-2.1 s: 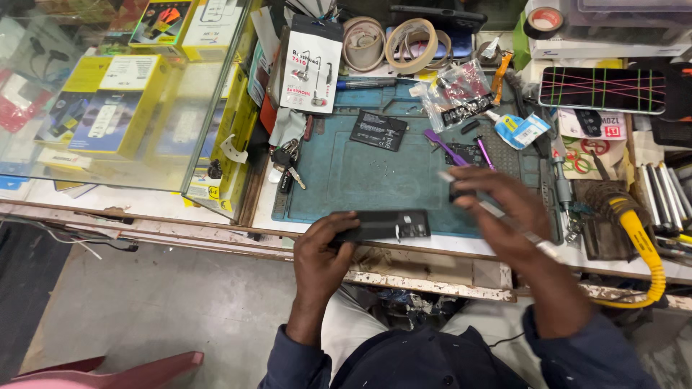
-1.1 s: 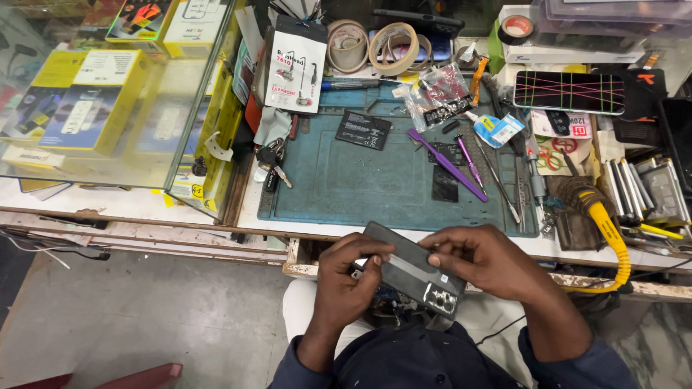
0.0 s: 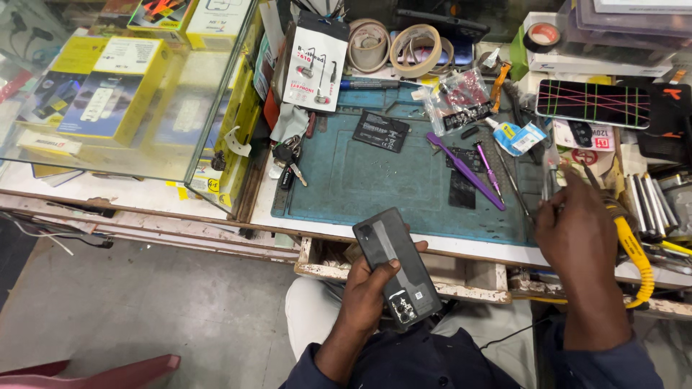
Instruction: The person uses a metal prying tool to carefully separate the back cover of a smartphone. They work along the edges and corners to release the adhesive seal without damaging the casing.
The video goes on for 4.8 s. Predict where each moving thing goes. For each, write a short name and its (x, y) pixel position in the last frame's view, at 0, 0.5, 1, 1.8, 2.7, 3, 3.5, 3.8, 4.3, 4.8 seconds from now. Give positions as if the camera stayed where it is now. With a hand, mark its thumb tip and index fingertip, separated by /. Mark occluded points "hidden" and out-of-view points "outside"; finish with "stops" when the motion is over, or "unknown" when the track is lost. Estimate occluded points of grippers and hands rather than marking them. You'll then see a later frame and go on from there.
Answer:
dark grey smartphone: (397, 268) (399, 272) (400, 274) (403, 278) (405, 284) stops
silver metal tweezers: (546, 182) (520, 237) (485, 251) (456, 258) (456, 264) (454, 265) (458, 269) (454, 267) stops
left hand: (396, 262)/(405, 229) (399, 270)/(407, 229) (382, 245)/(410, 231) (377, 246)/(414, 235) (384, 247)/(419, 253) (384, 246)/(423, 246) (386, 247)/(421, 248) (387, 247)/(421, 248) (385, 248)/(419, 253) (385, 249)/(416, 261)
right hand: (543, 202)/(563, 165) (501, 235)/(503, 224) (475, 254)/(472, 216) (458, 266)/(452, 252) (452, 267)/(451, 259) (454, 269)/(456, 264) (450, 282)/(452, 263) (449, 278)/(450, 263) stops

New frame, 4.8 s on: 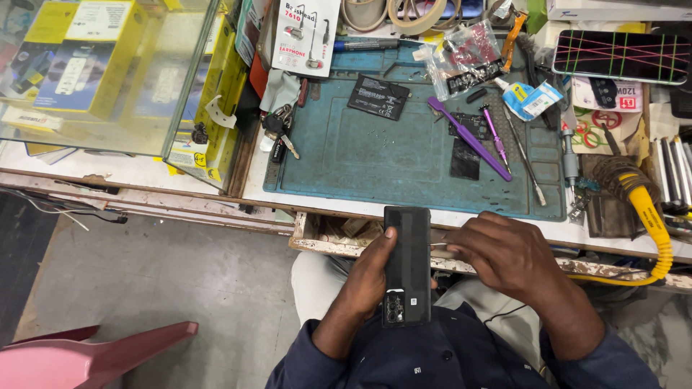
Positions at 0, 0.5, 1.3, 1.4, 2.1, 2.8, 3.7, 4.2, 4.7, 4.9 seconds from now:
left hand: (385, 229)/(420, 240) (385, 227)/(422, 244) (381, 228)/(421, 239) (381, 228)/(421, 238) (378, 226)/(420, 236) (370, 226)/(415, 234) (378, 230)/(416, 237) stops
right hand: (456, 253)/(452, 242) (452, 254)/(452, 242) (453, 250)/(450, 237) (453, 250)/(449, 236) (446, 254)/(447, 235) (443, 247)/(444, 232) stops

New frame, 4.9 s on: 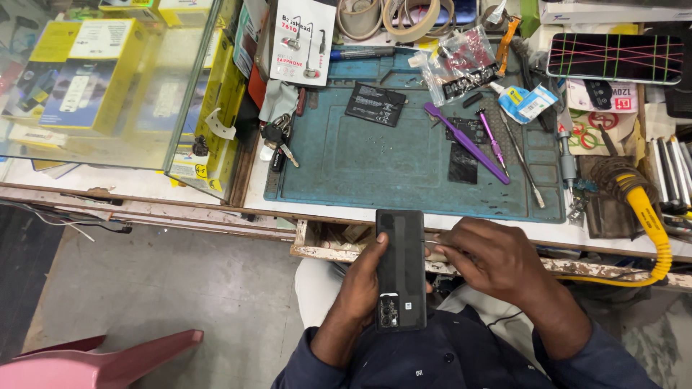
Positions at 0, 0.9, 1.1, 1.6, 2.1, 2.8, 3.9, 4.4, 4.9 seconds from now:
right hand: (444, 252)/(447, 243) (443, 253)/(439, 241) (447, 248)/(438, 236) (443, 251)/(440, 239) (438, 257)/(438, 238) (443, 245)/(435, 234) (440, 252)/(443, 239) stops

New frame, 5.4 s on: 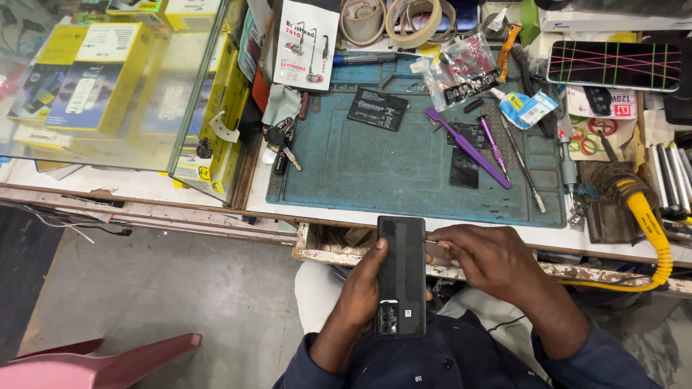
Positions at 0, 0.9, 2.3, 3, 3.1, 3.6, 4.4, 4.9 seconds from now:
right hand: (450, 249)/(433, 234) (452, 249)/(433, 233) (441, 252)/(440, 239) stops

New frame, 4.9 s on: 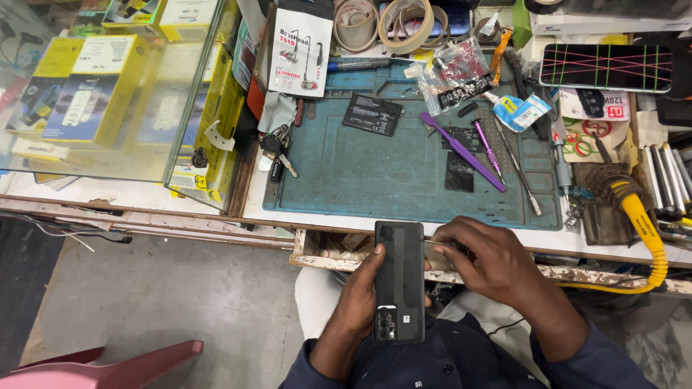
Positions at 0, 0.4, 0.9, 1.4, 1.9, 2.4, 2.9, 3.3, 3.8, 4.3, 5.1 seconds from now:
silver metal tweezers: (453, 245) (452, 245) (451, 245) (453, 248) (450, 244) (451, 241) (511, 210) (526, 203) (520, 199) (527, 204) (545, 177)
left hand: (375, 245)/(415, 252) (376, 245)/(417, 252) (374, 245)/(416, 252) (375, 247)/(419, 255) (372, 247)/(418, 257) (372, 244)/(416, 251) (369, 247)/(414, 251) (370, 248)/(412, 250) (367, 247)/(409, 247) (364, 247)/(406, 246) (383, 258)/(402, 237)
right hand: (439, 250)/(440, 239) (445, 244)/(438, 236) (436, 247)/(439, 241) (435, 257)/(442, 237) (438, 244)/(441, 238) (446, 238)/(436, 226) (488, 209)/(487, 201) (502, 195)/(505, 192) (503, 200)/(511, 195) (506, 202)/(514, 196) (548, 179)/(550, 141)

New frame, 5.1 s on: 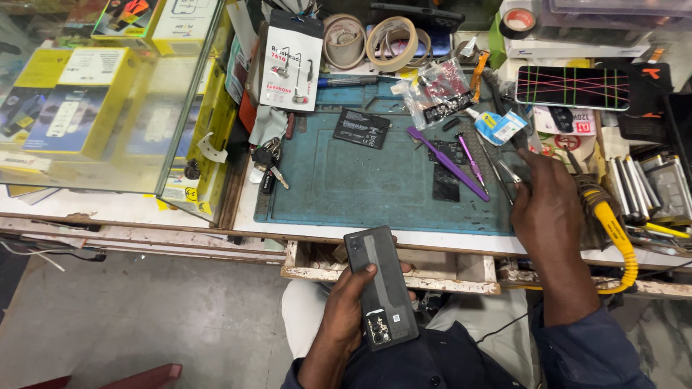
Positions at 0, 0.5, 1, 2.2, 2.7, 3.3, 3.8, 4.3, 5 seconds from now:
dark grey smartphone: (381, 287) (380, 280) (378, 273) (395, 282) (383, 284) (376, 259) (371, 244) (374, 237) (379, 233)
thin metal prying tool: (497, 176) (497, 176) (497, 176) (497, 176) (497, 176) (497, 176) (497, 176) (452, 204) (445, 215)
left hand: (371, 264)/(389, 244) (374, 266)/(385, 241) (378, 262)/(385, 239) (397, 282)/(402, 264) (380, 274)/(386, 247) (341, 253)/(333, 217) (363, 261)/(302, 223) (378, 258)/(309, 219) (369, 247)/(340, 209)
right hand: (523, 187)/(524, 152) (497, 188)/(505, 177) (458, 219)/(462, 209) (408, 260)/(417, 256) (451, 238)/(458, 229) (504, 198)/(517, 183) (503, 208)/(505, 177) (447, 229)/(445, 208) (406, 219)/(404, 209)

